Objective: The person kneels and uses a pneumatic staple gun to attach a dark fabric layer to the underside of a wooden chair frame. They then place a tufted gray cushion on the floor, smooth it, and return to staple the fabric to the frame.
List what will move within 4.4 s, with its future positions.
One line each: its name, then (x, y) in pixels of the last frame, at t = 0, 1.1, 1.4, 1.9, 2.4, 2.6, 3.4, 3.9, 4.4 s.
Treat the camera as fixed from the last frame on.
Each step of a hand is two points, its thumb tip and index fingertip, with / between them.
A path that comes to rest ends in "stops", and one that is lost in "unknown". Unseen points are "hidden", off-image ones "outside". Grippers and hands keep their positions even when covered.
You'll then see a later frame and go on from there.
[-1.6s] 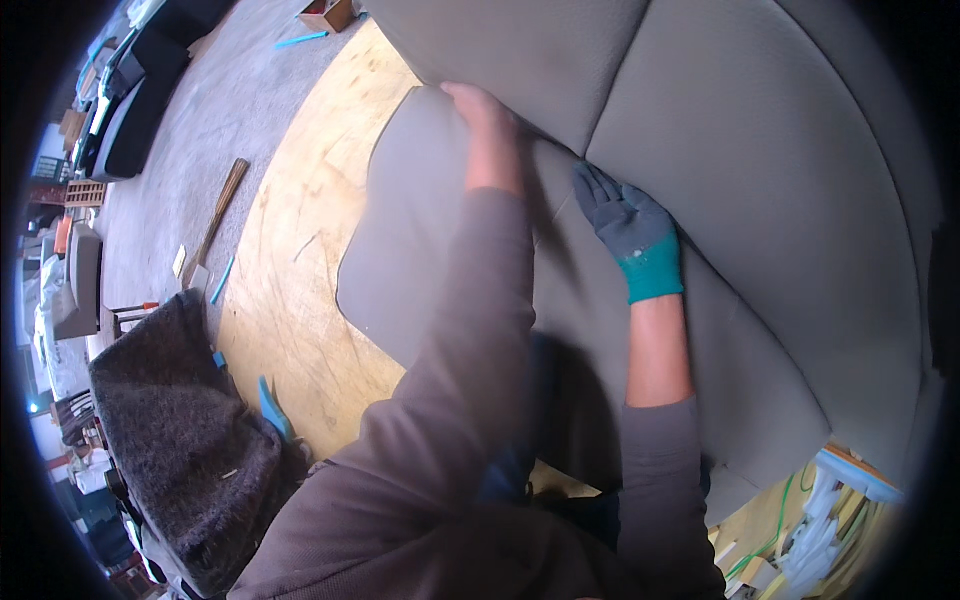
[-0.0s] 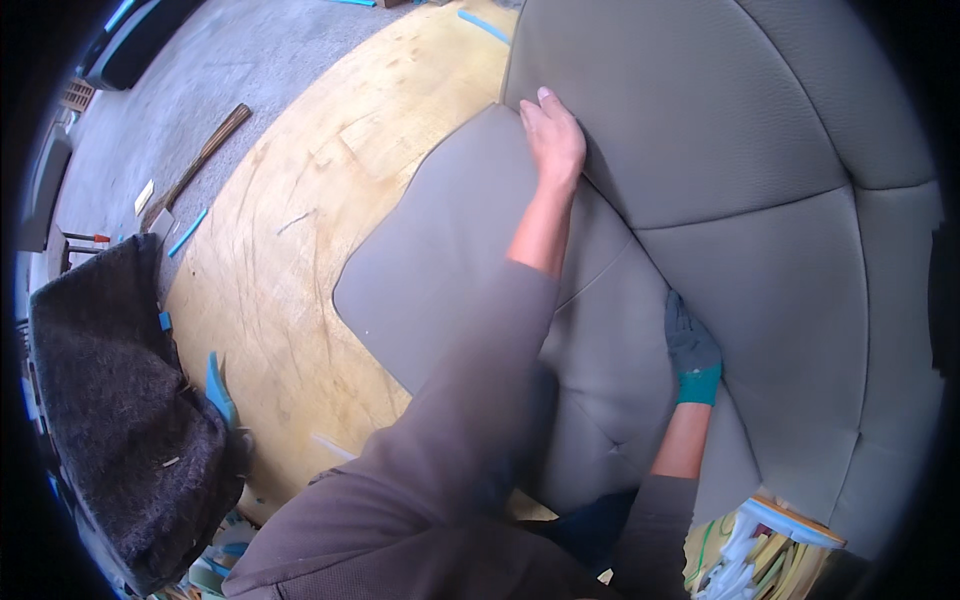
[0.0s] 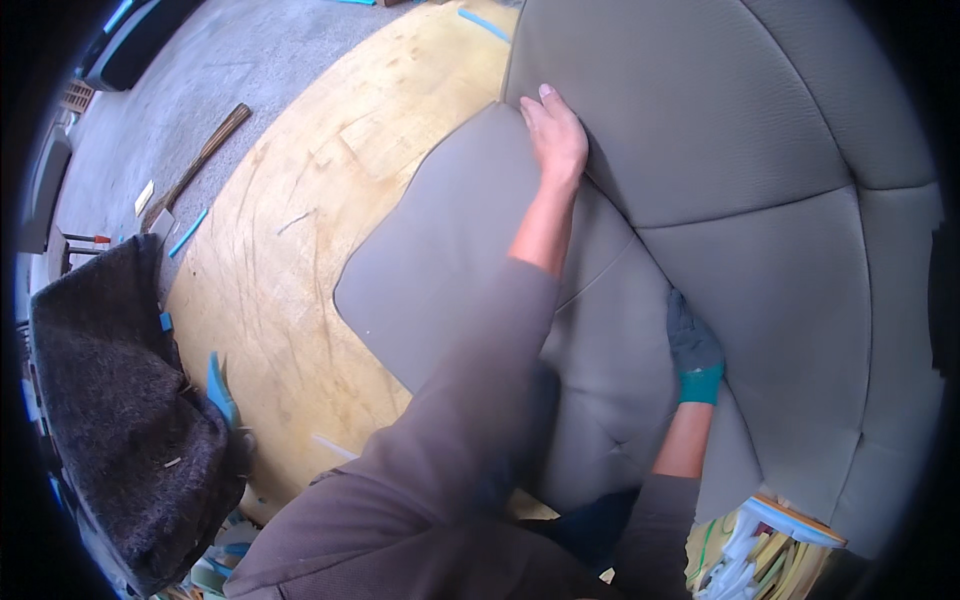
left hand: (540, 83)/(522, 98) (633, 209)/(618, 200) (627, 226)/(619, 211) (620, 209)/(615, 202) (661, 288)/(655, 285) (669, 310)/(665, 306) (580, 172)/(559, 158) (673, 200)/(644, 187) (729, 321)/(724, 303)
right hand: (701, 312)/(689, 288) (683, 294)/(679, 271) (679, 282)/(666, 259) (600, 199)/(598, 178) (660, 278)/(663, 260) (677, 306)/(676, 288) (737, 426)/(735, 408) (735, 468)/(740, 463) (711, 483)/(722, 491)

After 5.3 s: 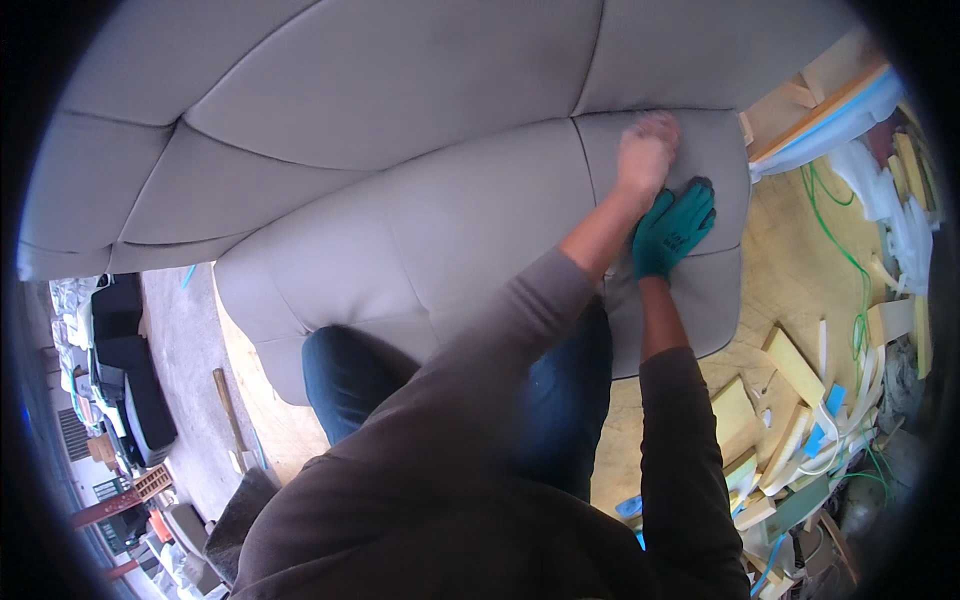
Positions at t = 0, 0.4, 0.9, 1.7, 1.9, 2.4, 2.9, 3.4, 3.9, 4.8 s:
left hand: (666, 120)/(670, 121) (595, 149)/(589, 119) (535, 166)/(528, 139) (422, 177)/(414, 169) (409, 181)/(403, 175) (389, 189)/(389, 179) (327, 208)/(326, 198) (283, 228)/(285, 226) (268, 235)/(271, 233) (237, 249)/(239, 244)
right hand: (667, 190)/(698, 179) (637, 163)/(652, 141) (534, 159)/(537, 150) (442, 189)/(450, 161) (426, 188)/(436, 162) (415, 185)/(420, 164) (369, 207)/(379, 193) (335, 222)/(348, 193) (311, 228)/(324, 205) (286, 232)/(296, 222)

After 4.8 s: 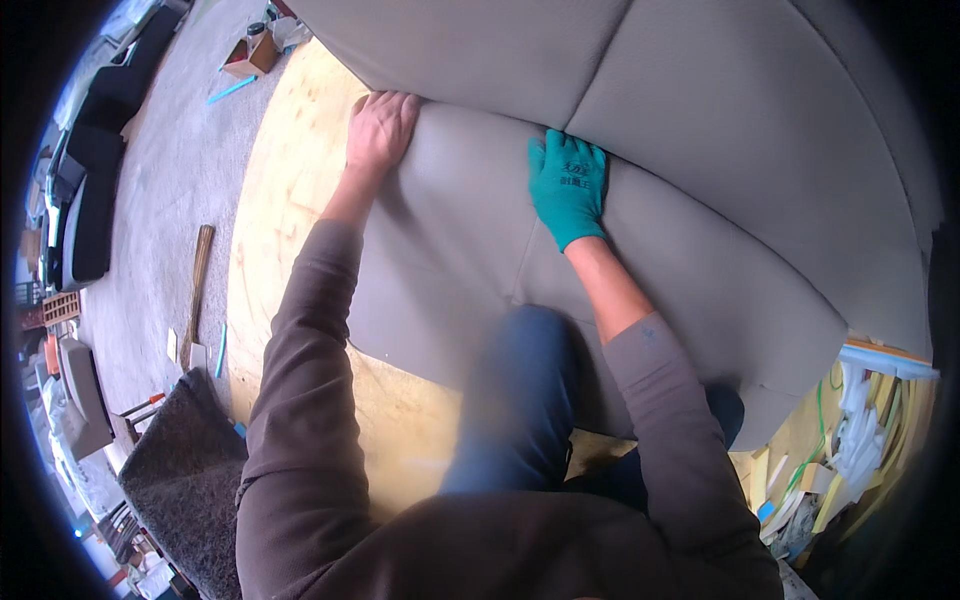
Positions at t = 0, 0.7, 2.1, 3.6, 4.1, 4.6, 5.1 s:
left hand: (413, 104)/(410, 99) (435, 107)/(430, 99) (388, 112)/(385, 98) (406, 93)/(398, 97) (393, 99)/(374, 91) (482, 79)/(488, 83) (438, 72)/(475, 66)
right hand: (532, 147)/(548, 145) (547, 168)/(563, 142) (353, 283)/(352, 249) (711, 216)/(724, 213) (708, 215)/(718, 209) (703, 213)/(715, 206) (700, 215)/(714, 204)

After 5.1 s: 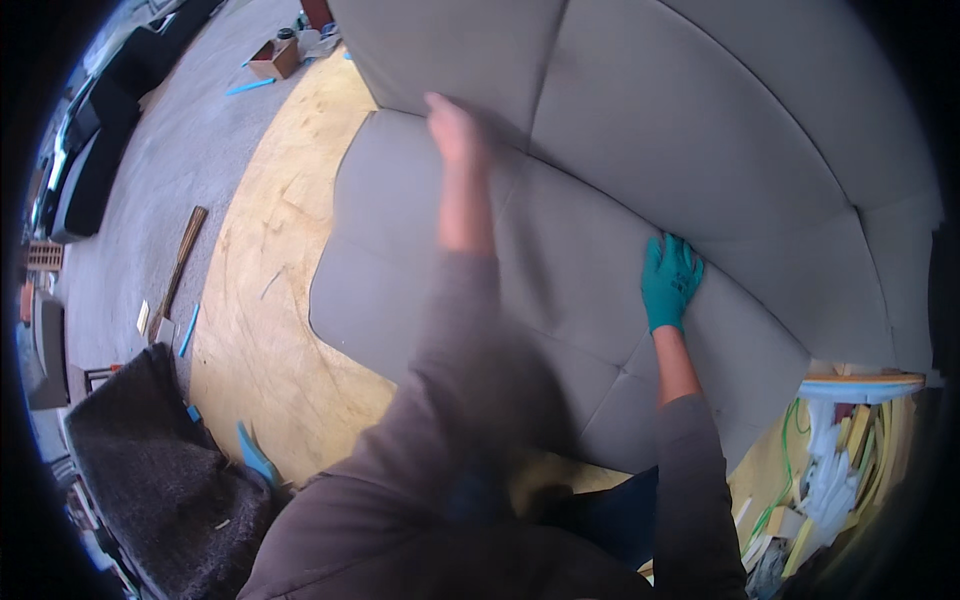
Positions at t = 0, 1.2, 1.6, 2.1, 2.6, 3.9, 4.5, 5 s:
left hand: (432, 94)/(463, 95) (661, 262)/(658, 241) (669, 263)/(665, 234) (610, 464)/(604, 440) (155, 539)/(159, 533) (71, 315)/(77, 316) (202, 25)/(203, 33) outside
right hand: (654, 242)/(669, 234) (662, 434)/(665, 413) (626, 510)/(639, 481) (579, 503)/(577, 496) (631, 589)/(620, 591) (272, 176)/(290, 185) outside unknown

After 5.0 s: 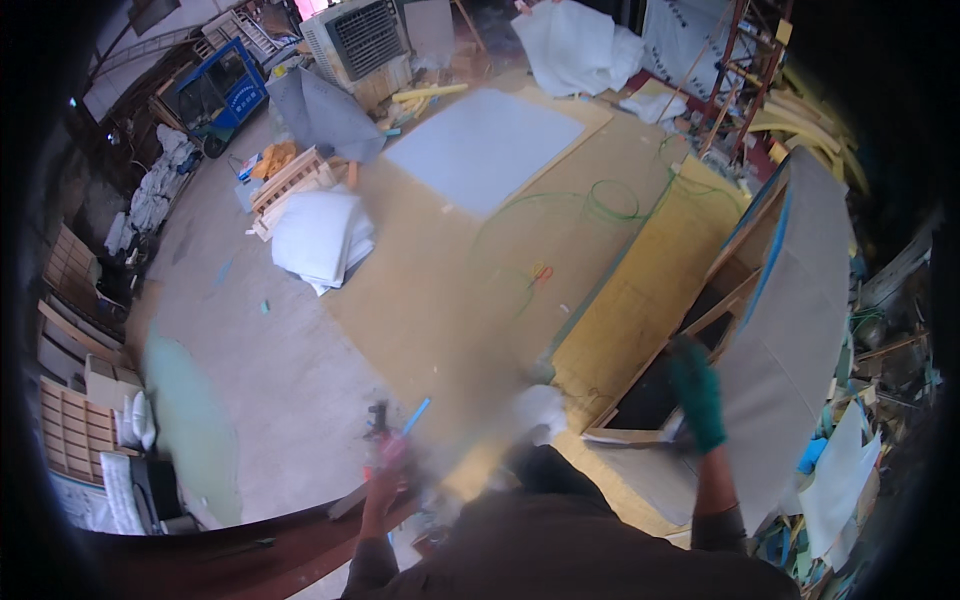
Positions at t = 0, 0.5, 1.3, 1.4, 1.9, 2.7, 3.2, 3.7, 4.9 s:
pneumatic staple gun: (513, 374) (513, 374) (502, 395) (515, 385) (618, 308) (638, 287) (676, 315) (671, 302) (671, 302)
green air hose: (609, 202) (609, 202) (484, 292) (468, 274) (532, 220) (622, 201) (620, 227) (634, 215) (634, 215)
left hand: (397, 475)/(402, 474) (417, 399)/(413, 402) (486, 368)/(481, 368) (504, 379)/(498, 378) (600, 295)/(591, 295) (670, 260)/(663, 257) (679, 258)/(678, 250) (695, 200)/(695, 199) (645, 399)/(643, 397)
right hand: (675, 370)/(680, 347) (760, 331)/(781, 319) (547, 380)/(549, 381) (553, 365)/(557, 365) (721, 326)/(729, 306) (755, 361)/(780, 372) (747, 383)/(772, 398) unknown

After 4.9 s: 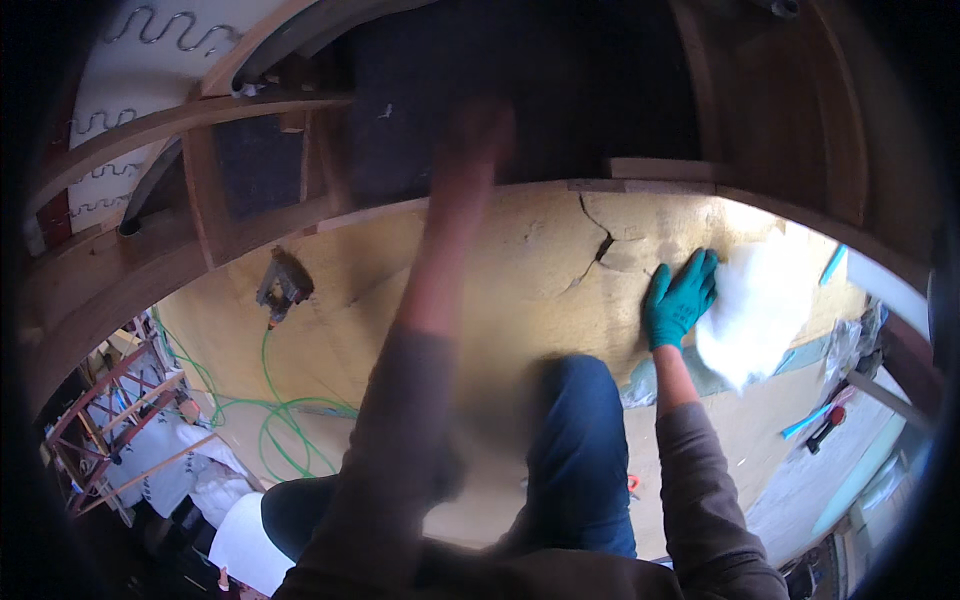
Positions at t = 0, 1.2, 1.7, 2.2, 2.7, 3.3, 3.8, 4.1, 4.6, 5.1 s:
left hand: (497, 128)/(494, 134) outside outside outside unknown
right hand: (662, 268)/(702, 251) (659, 274)/(700, 255) (662, 276)/(701, 257) (660, 275)/(700, 257) (638, 242)/(644, 208) (599, 27)/(602, 4) (591, 22)/outside (589, 40)/(593, 12) (586, 59)/(587, 30) (598, 78)/(586, 55)

